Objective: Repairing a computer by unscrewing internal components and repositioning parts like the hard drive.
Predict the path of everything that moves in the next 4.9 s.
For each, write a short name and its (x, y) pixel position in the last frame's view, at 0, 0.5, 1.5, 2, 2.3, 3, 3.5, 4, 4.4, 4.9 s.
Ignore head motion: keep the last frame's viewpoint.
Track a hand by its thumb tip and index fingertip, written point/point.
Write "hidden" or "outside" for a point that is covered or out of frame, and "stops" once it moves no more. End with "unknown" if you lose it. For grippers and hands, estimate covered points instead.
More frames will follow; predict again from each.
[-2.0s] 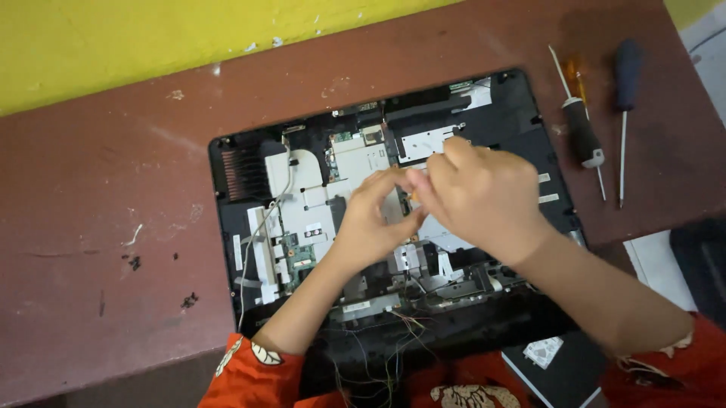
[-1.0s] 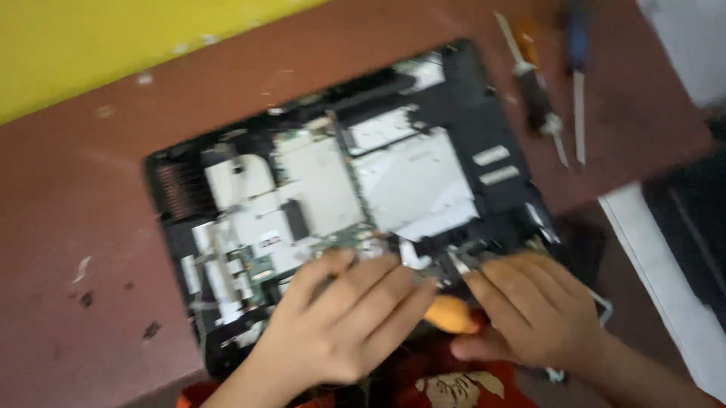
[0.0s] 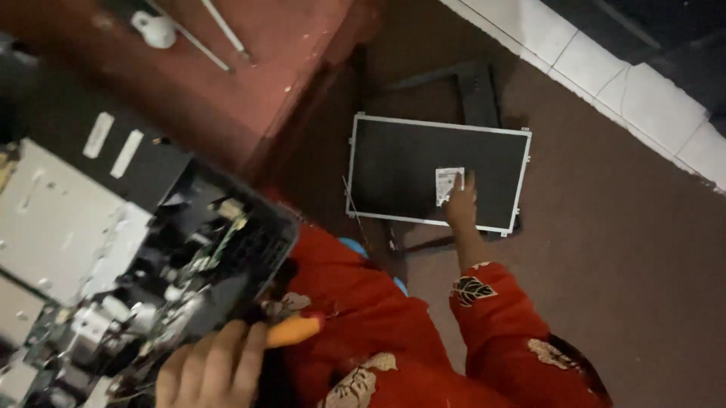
orange screwdriver with red cap: (278, 333) (276, 323) (263, 347) (33, 369) (41, 352) (27, 355) stops
hard drive with white label: (450, 186) (445, 182) (35, 108) outside outside outside outside outside outside outside
open black computer chassis: (62, 249) (61, 255) (64, 329) (61, 306) stops
left hand: (248, 336)/(258, 317) (245, 321)/(257, 307) (236, 372)/(225, 354) outside (20, 370)/outside outside outside outside outside outside
right hand: (448, 202)/(460, 172) (424, 198)/(459, 187) (97, 179)/outside outside (4, 191)/outside (5, 191)/outside outside (23, 183)/outside (35, 180)/outside outside

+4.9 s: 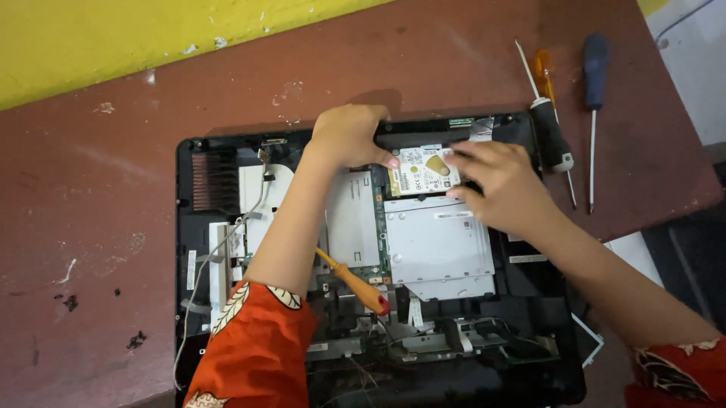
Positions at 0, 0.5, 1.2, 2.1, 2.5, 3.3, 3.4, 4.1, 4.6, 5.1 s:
orange screwdriver with red cap: (351, 279) (351, 279) (351, 279) (351, 279) (351, 279) (351, 279) (351, 279) (340, 272) (290, 225) (126, 232)
open black computer chassis: (370, 258) (370, 258) (370, 258) (370, 258) (370, 258) (370, 258) (370, 258) (385, 273) (374, 275) (364, 265)
left hand: (395, 165)/(387, 125) (395, 164)/(389, 122) (402, 164)/(391, 123) (389, 167)/(390, 122) (395, 168)/(393, 125) (372, 193)/(364, 137) (332, 244)/(322, 188) outside/(188, 384) outside/(181, 379) outside/(191, 392)
right hand: (452, 191)/(446, 164) (443, 185)/(460, 175) (445, 200)/(459, 180) (443, 184)/(453, 154) (463, 181)/(452, 159) (456, 181)/(450, 153) (460, 178)/(453, 151) (340, 288)/(353, 276) (300, 240)/(293, 222) (145, 241)/(127, 225)

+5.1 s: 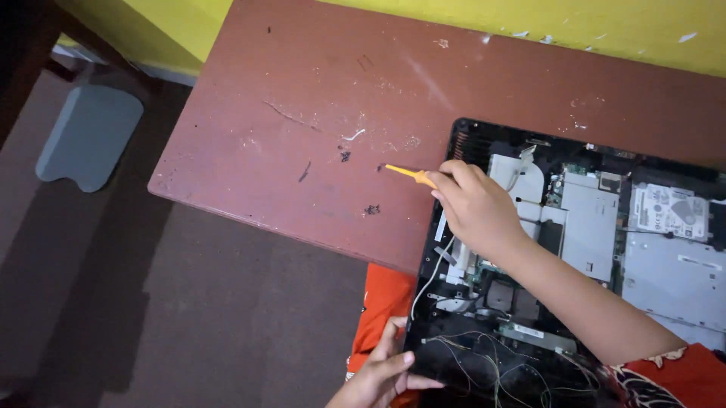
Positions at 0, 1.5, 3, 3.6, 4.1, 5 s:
orange screwdriver with red cap: (428, 179) (437, 187) (510, 258) (541, 275) (536, 278) (620, 270)
small black screw: hidden hidden (428, 214) (444, 231) (438, 249) (502, 293)
left hand: (414, 355)/(415, 329) (378, 169)/(376, 166) (425, 218)/(427, 216) (437, 234)/(439, 234) (421, 243)/(438, 243) (502, 295)/(500, 288)
right hand: (439, 192)/(429, 174) (449, 199)/(441, 187) (540, 281)/(524, 250) (572, 297)/(560, 273) (576, 302)/(552, 274) (548, 287)/(529, 273)

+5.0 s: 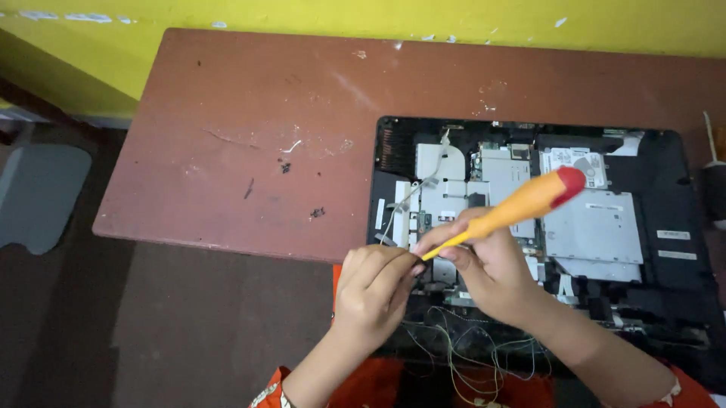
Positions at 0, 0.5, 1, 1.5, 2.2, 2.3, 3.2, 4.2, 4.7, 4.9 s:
orange screwdriver with red cap: (499, 218) (511, 219) (516, 215) (554, 213) (694, 123) (694, 133) (666, 136) (661, 146) (638, 163) (651, 151)
small black screw: (417, 261) (420, 253) (420, 253) (443, 248) (602, 154) (615, 146) (619, 149) hidden hidden hidden
left hand: (418, 263)/(415, 257) (425, 262)/(416, 248) (416, 256)/(412, 254) (436, 259)/(420, 232) (613, 220)/(614, 170) (618, 215)/(612, 164) (611, 217)/(602, 169) (610, 214)/(601, 166) (661, 162)/(661, 108) (701, 149)/(703, 116)
right hand: (445, 245)/(436, 238) (455, 244)/(463, 232) (457, 241)/(466, 231) (492, 236)/(500, 224) (650, 134)/(668, 131) (650, 138)/(664, 138) (628, 142)/(637, 144) (609, 153)/(622, 154) (600, 158)/(619, 173) (610, 155)/(616, 174)

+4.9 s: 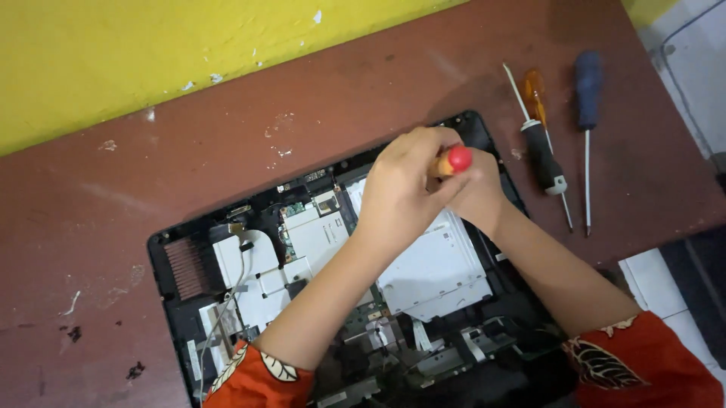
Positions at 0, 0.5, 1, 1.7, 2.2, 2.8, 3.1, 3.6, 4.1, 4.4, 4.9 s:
orange screwdriver with red cap: (448, 164) (429, 136) (424, 139) (439, 141) (435, 157) (441, 149) (436, 148) (440, 145) (406, 142) (425, 153) (450, 155)
left hand: (476, 170)/(461, 136) (426, 140)/(420, 87) (413, 123)/(436, 105) (440, 137)/(439, 118) (472, 169)/(445, 122) (469, 165)/(450, 130) (429, 125)/(455, 119) (480, 159)/(447, 118) (394, 125)/(418, 109) (415, 122)/(434, 101) (458, 133)/(487, 138)
right hand: (427, 164)/(440, 180) (424, 165)/(425, 165) (421, 164)/(425, 172) (409, 173)/(425, 171) (412, 171)/(425, 169) (419, 158)/(428, 160) (420, 168)/(442, 172) (427, 162)/(440, 166) (415, 168)/(412, 161) (418, 174)/(431, 169) (422, 174)/(433, 172)

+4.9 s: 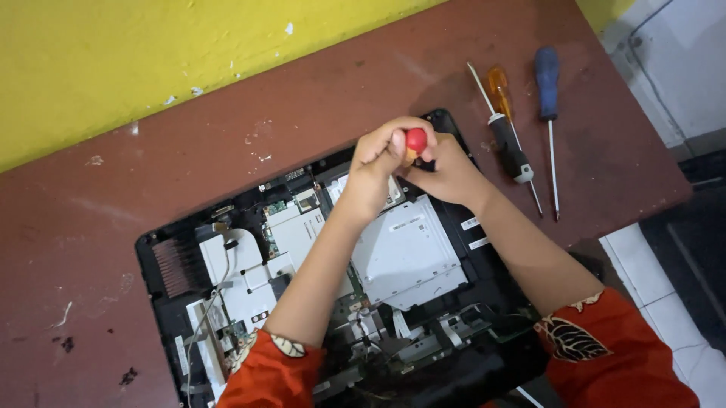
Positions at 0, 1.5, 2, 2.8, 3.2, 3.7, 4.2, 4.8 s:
orange screwdriver with red cap: (413, 148) (430, 135) (460, 189) outside outside outside (534, 385) (579, 357)
small black screw: hidden hidden hidden outside outside outside (380, 396) (440, 353)
left hand: (412, 125)/(440, 130) (93, 360)/(110, 340) (106, 331)/(103, 335) outside outside outside (398, 404)/outside (394, 385)/(381, 354)
right hand: (392, 170)/(402, 167) (390, 154)/(415, 162) (420, 193)/(420, 195) outside outside outside (431, 386)/(432, 380) (477, 348)/(482, 348)

